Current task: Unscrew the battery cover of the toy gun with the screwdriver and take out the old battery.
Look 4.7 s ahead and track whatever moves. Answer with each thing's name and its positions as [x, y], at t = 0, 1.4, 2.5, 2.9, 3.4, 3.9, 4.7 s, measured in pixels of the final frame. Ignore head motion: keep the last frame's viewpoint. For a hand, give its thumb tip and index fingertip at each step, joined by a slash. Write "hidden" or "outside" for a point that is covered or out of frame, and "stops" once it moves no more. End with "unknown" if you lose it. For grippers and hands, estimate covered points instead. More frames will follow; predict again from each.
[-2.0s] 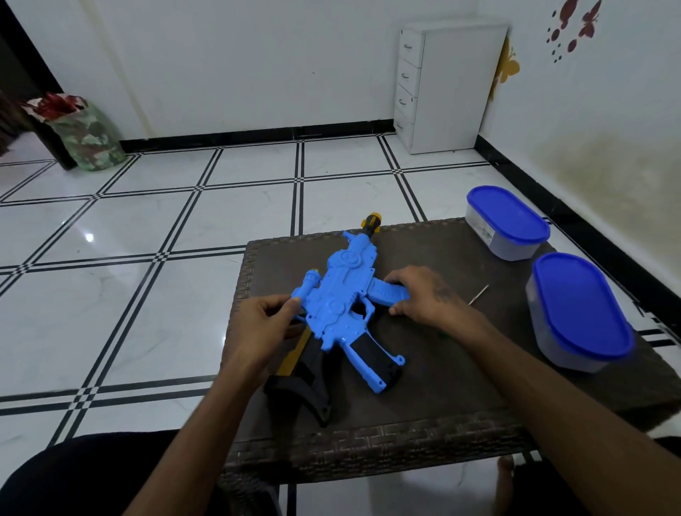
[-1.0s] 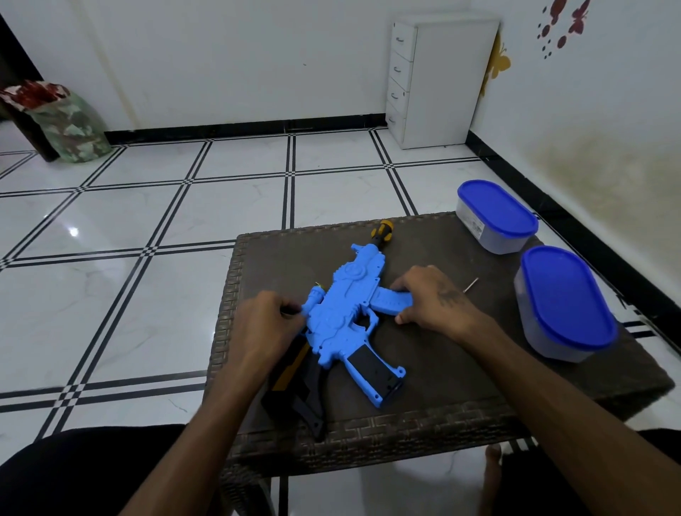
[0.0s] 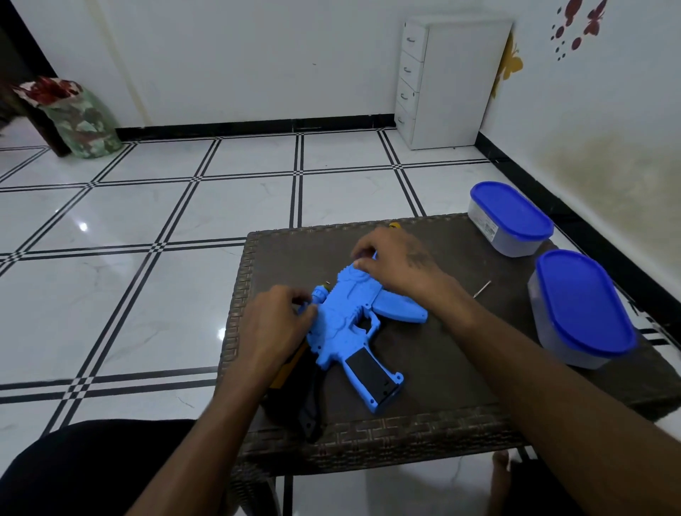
blue toy gun: [347, 306] [346, 306] [351, 302] [336, 292] stops
black battery cover: [370, 373] [370, 373] [370, 373] [363, 352] [359, 350] [362, 355] [378, 375]
left hand: [312, 301]/[312, 295] [315, 306]/[310, 295] [344, 319]/[321, 301] [334, 312]/[309, 301] [345, 316]/[305, 321] [345, 313]/[305, 317] [344, 313]/[308, 313]
right hand: [355, 260]/[353, 258] [362, 247]/[365, 252] [374, 360]/[387, 352] [353, 368]/[361, 344] [353, 341]/[389, 351] [360, 342]/[385, 355] [380, 357]/[392, 347]

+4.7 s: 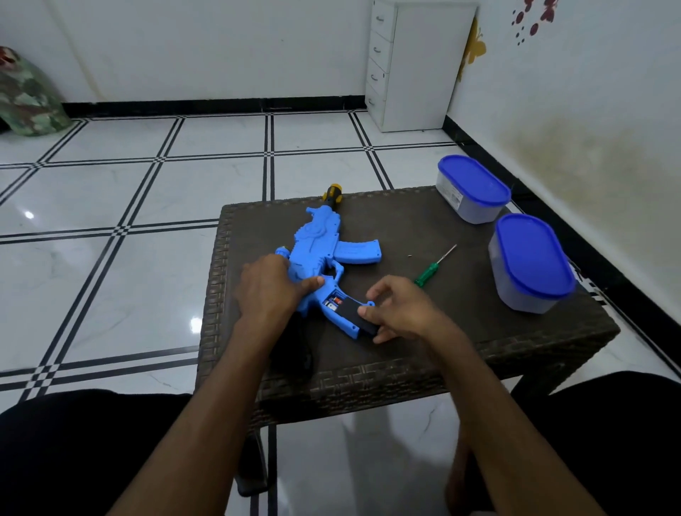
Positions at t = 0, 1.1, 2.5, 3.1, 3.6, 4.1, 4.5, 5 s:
black battery cover: [358, 315] [445, 289] stops
green-handled screwdriver: [435, 266] [425, 274] [371, 270] [422, 314] [401, 267] [369, 285] [377, 291] [450, 262]
red battery: [336, 300] [336, 300] [336, 300] [336, 300] [336, 300] [345, 303] [345, 298] [417, 270]
left hand: [323, 273]/[288, 276] [331, 284]/[298, 269] [343, 303]/[293, 267] [344, 303]/[291, 265] [335, 297]/[293, 266] [328, 306]/[292, 260] stops
right hand: [358, 311]/[368, 303] [427, 281]/[408, 270] [367, 276]/[357, 251] [421, 316]/[443, 310] [393, 270]/[373, 263] [355, 317]/[351, 293] [352, 306]/[350, 295] [432, 273]/[426, 258]

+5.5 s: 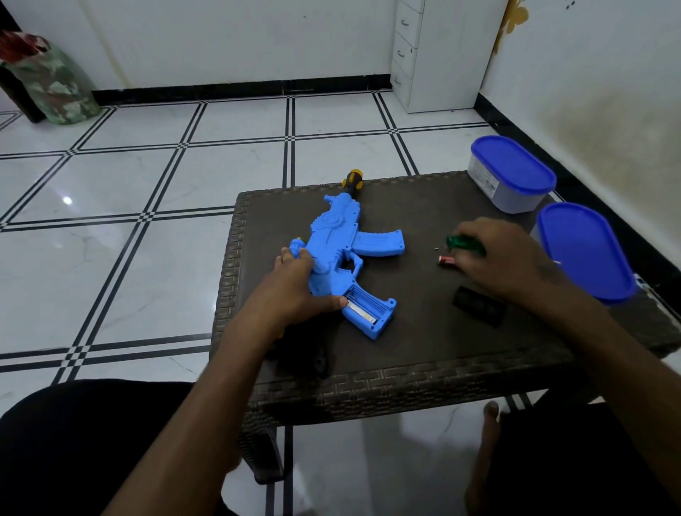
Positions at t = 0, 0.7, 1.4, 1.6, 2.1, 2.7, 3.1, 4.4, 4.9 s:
green-handled screwdriver: [473, 246] [396, 273] [387, 274] [397, 280] [387, 274] [425, 297] [451, 259] [469, 248] [471, 246]
white battery: [361, 312] [361, 312] [361, 312] [361, 312] [361, 312] [361, 312] [361, 312] [432, 264] [447, 272]
left hand: [346, 304]/[311, 260] [358, 305]/[303, 244] [360, 306]/[302, 245] [360, 306]/[303, 245] [360, 305]/[304, 249] [360, 305]/[304, 248] [358, 308]/[304, 249] [346, 310]/[311, 259] [344, 300]/[300, 245]
right hand: [454, 249]/[451, 245] [385, 255]/[386, 263] [373, 266]/[375, 278] [385, 273]/[387, 281] [374, 269]/[375, 279] [426, 286]/[418, 291] [425, 260]/[423, 277] [446, 264]/[452, 256] [454, 260]/[463, 256]

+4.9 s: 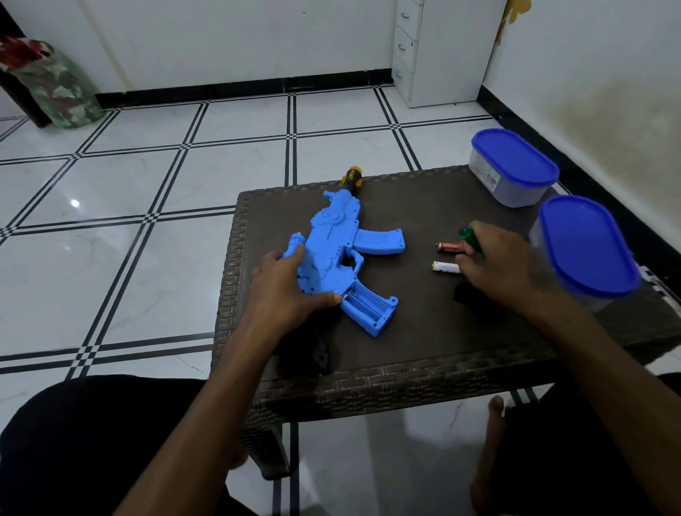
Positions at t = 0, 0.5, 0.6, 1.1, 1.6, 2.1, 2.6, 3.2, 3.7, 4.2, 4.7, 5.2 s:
blue toy gun: [330, 241] [330, 207] [329, 213] [322, 241] [322, 237] [322, 237] [322, 238] [323, 237] [324, 239] [322, 240] [322, 240] [332, 228]
green-handled screwdriver: [471, 240] [405, 239] [399, 233] [394, 255] [376, 260] [384, 261] [366, 254] [370, 247] [355, 264] [364, 258] [482, 230] [513, 267]
white patterned battery: hidden [354, 300] [354, 300] [354, 300] [354, 300] [354, 300] [354, 300] [354, 300] [350, 303] [345, 287] [420, 278] [476, 271]
left hand: [344, 297]/[300, 243] [329, 274]/[299, 212] [330, 274]/[298, 215] [331, 290]/[290, 247] [352, 295]/[293, 247] [352, 297]/[291, 245] [352, 296]/[290, 246] [352, 298]/[317, 247] [338, 298]/[317, 248] [337, 300]/[317, 249] [343, 280]/[319, 247] [369, 264]/[355, 238]
right hand: [455, 255]/[463, 251] [378, 242]/[396, 248] [380, 236]/[387, 249] [399, 232]/[393, 234] [384, 239]/[378, 244] [396, 242]/[385, 249] [367, 231]/[361, 246] [374, 214]/[366, 232] [340, 288]/[361, 280] [345, 284]/[361, 275] [473, 256]/[480, 244] [491, 242]/[498, 222]

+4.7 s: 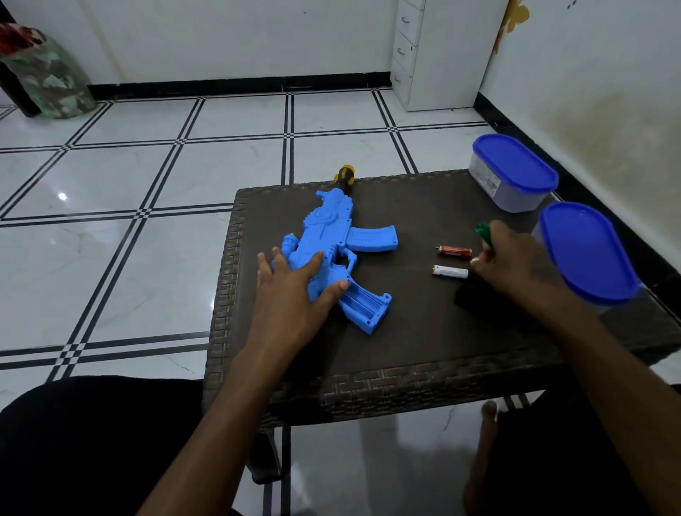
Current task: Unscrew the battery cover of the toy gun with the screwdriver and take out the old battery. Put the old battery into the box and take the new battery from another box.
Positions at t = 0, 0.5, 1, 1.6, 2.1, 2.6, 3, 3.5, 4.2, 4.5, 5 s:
blue toy gun: [325, 239] [335, 227] stops
green-handled screwdriver: [484, 234] [513, 272] [507, 273] stops
white patterned battery: [418, 281] [478, 275] stops
clear plastic box: [507, 189] [507, 189] [507, 189] [493, 185] [455, 214] [456, 217] [452, 217] [452, 176] [472, 205] [470, 206] [480, 195]
blue oval lid: [515, 163] [515, 163] [515, 163] [492, 158] [457, 180] [458, 180] [455, 185] [457, 152] [465, 177] [469, 176] [476, 162]
left hand: [345, 280]/[320, 246] [371, 266]/[357, 239] [403, 251]/[398, 237] [425, 194]/[423, 191] [424, 190]/[415, 183] [444, 199]/[442, 188] [423, 193]/[412, 180] [404, 184]/[413, 184] [481, 203]/[437, 178] [476, 204]/[443, 186] [482, 187]/[440, 163]
right hand: [475, 260]/[482, 247] [493, 246]/[499, 227] [500, 222]/[499, 216] [478, 185]/[511, 160] [472, 172]/[482, 178] [463, 163]/[462, 137] [477, 183]/[430, 156] [443, 176]/[456, 130] [468, 172]/[496, 167] [474, 174]/[500, 173] [490, 146]/[500, 163]

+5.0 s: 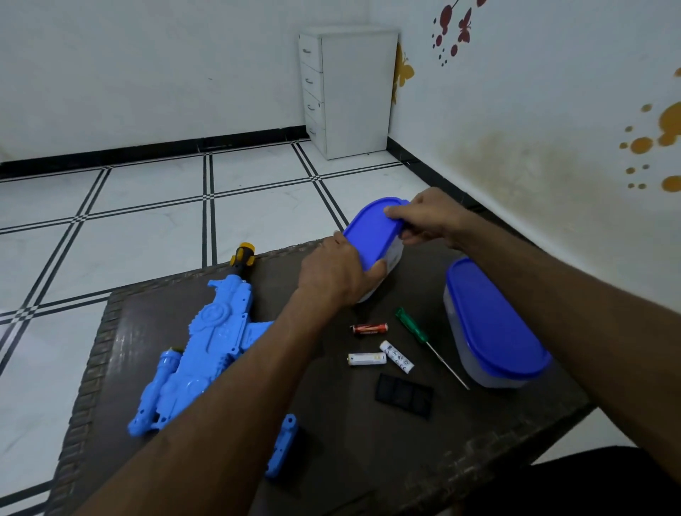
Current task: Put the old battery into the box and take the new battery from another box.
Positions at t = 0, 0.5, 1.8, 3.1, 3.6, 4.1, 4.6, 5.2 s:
white battery: [367, 359] [367, 359] [367, 359] [359, 243] hidden hidden hidden hidden
white patterned battery: [397, 356] [397, 356] [397, 356] [384, 252] hidden hidden hidden hidden
clear plastic box: [386, 261] [362, 270] [362, 270] [362, 270] [390, 262] [390, 264] [391, 265] [392, 270]
blue oval lid: [372, 231] [314, 228] [249, 291] [312, 248] [368, 243] [371, 244] [373, 246] [376, 247]
left hand: [383, 256]/[339, 233] [323, 251]/[300, 257] [257, 318]/[227, 285] [320, 272]/[287, 245] [382, 263]/[344, 230] [387, 268]/[351, 233] [390, 270]/[354, 235] [387, 280]/[377, 234]
right hand: [386, 210]/[400, 223] [376, 255]/[380, 259] [367, 324]/[368, 316] [362, 243]/[367, 237] [386, 206]/[391, 218] [398, 218]/[390, 215] [402, 228]/[395, 227] [400, 228]/[404, 229]

